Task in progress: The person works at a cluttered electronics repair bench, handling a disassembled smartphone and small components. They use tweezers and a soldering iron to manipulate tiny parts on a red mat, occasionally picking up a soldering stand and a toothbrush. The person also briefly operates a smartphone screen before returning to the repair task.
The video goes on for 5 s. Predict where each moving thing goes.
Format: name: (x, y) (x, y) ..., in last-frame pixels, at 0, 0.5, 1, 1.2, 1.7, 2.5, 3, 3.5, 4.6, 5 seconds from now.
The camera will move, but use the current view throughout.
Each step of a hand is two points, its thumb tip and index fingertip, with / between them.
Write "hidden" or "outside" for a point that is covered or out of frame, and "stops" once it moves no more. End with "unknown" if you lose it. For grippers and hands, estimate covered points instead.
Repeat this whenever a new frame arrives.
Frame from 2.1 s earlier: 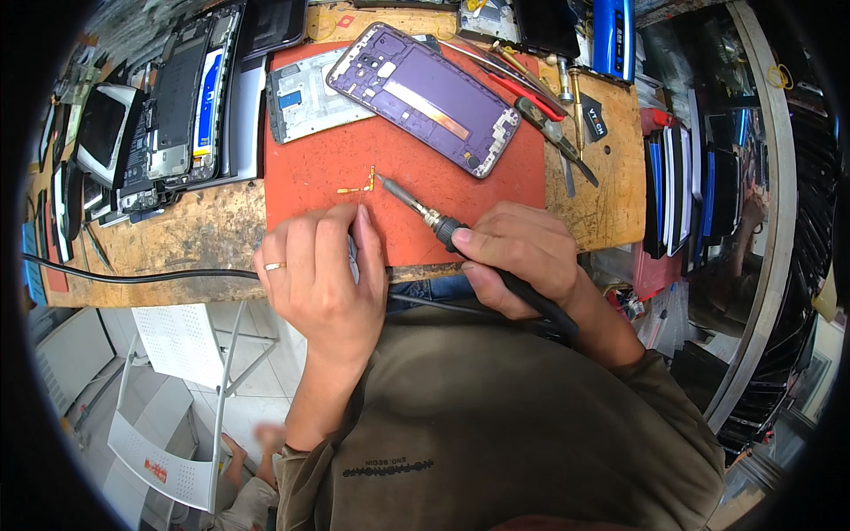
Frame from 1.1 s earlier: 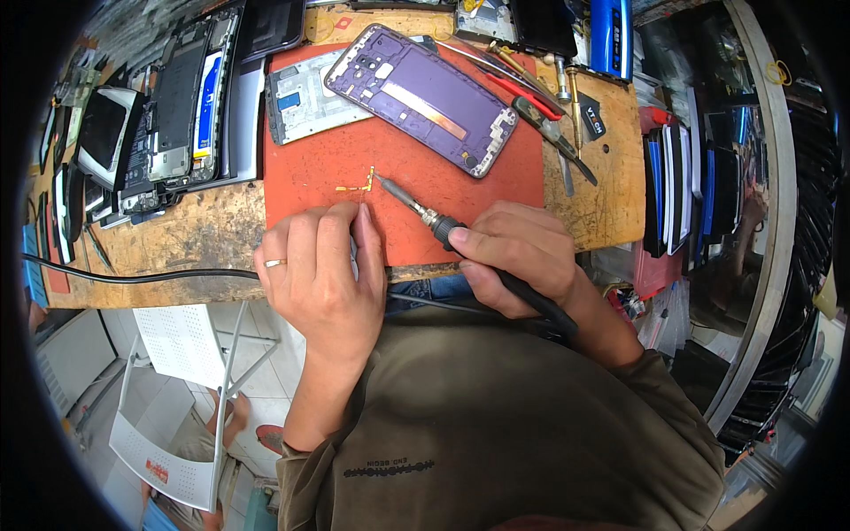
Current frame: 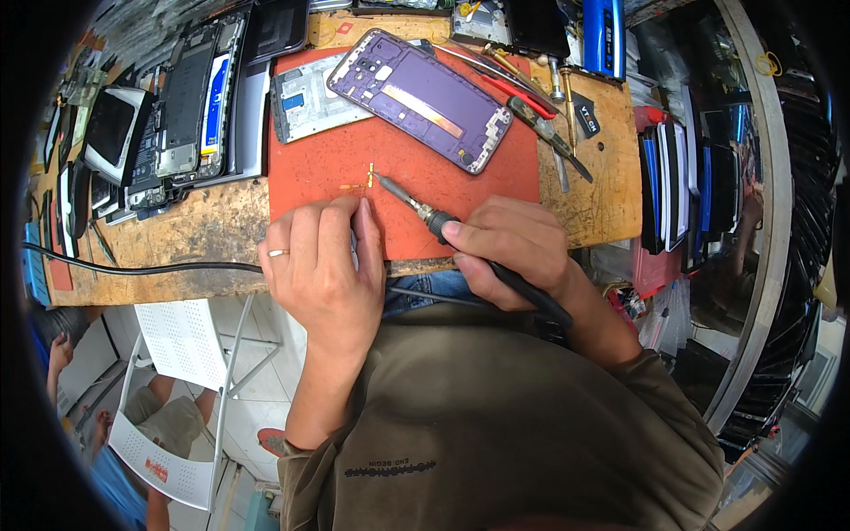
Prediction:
black-handled soldering iron: (467, 246) (472, 245) (504, 263) (484, 227) (486, 203) (441, 138) hidden hidden hidden hidden
white solder wire spool: (352, 243) (347, 235) (234, 236) (194, 195) (84, 83) hidden hidden hidden hidden hidden
left hand: (358, 207)/(354, 200) (350, 203)/(346, 202) (256, 214)/(219, 199) (220, 183)/(163, 167) unknown
right hand: (462, 249)/(452, 229) (457, 245)/(451, 232) (484, 266)/(499, 250) (466, 222)/(475, 200) (463, 204)/(492, 196) (417, 170)/(440, 115) (218, 229)/(78, 156) (560, 182)/(566, 163) (544, 214)/(552, 196) (605, 149)/(616, 137)

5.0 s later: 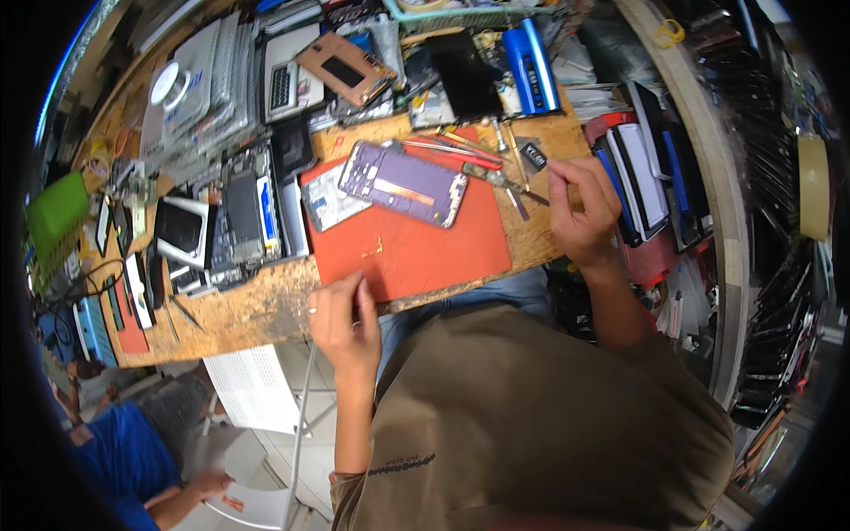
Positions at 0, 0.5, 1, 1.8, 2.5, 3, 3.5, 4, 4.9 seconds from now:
white and teal toothbrush: hidden hidden hidden hidden hidden hidden (127, 163) (260, 195) (424, 238)
right hand: (553, 175)/(555, 164) (513, 149)/(508, 130) (382, 224)/(352, 210) (143, 185)/(137, 172) (152, 175)/(149, 167) (151, 171)/(150, 168) (144, 177)/(142, 171) (303, 196)/(272, 191) (459, 241)/(434, 232)

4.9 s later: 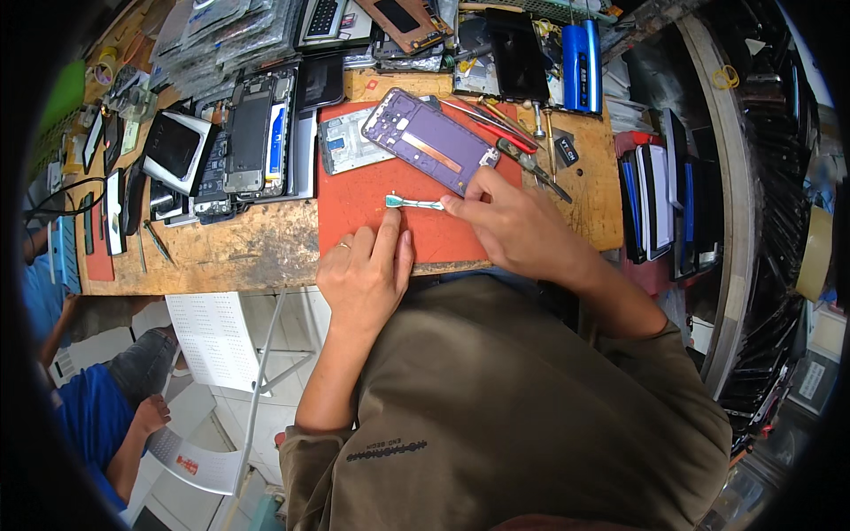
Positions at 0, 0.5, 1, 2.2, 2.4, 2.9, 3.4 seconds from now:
white and teal toothbrush: (440, 206) (437, 203) (439, 203) (441, 204) (443, 194) stops
right hand: (475, 217)/(451, 202) (475, 213)/(449, 198) (474, 219)/(451, 197) (474, 226)/(453, 198) (473, 226)/(455, 195) (469, 225)/(455, 196) (469, 218)/(456, 184)

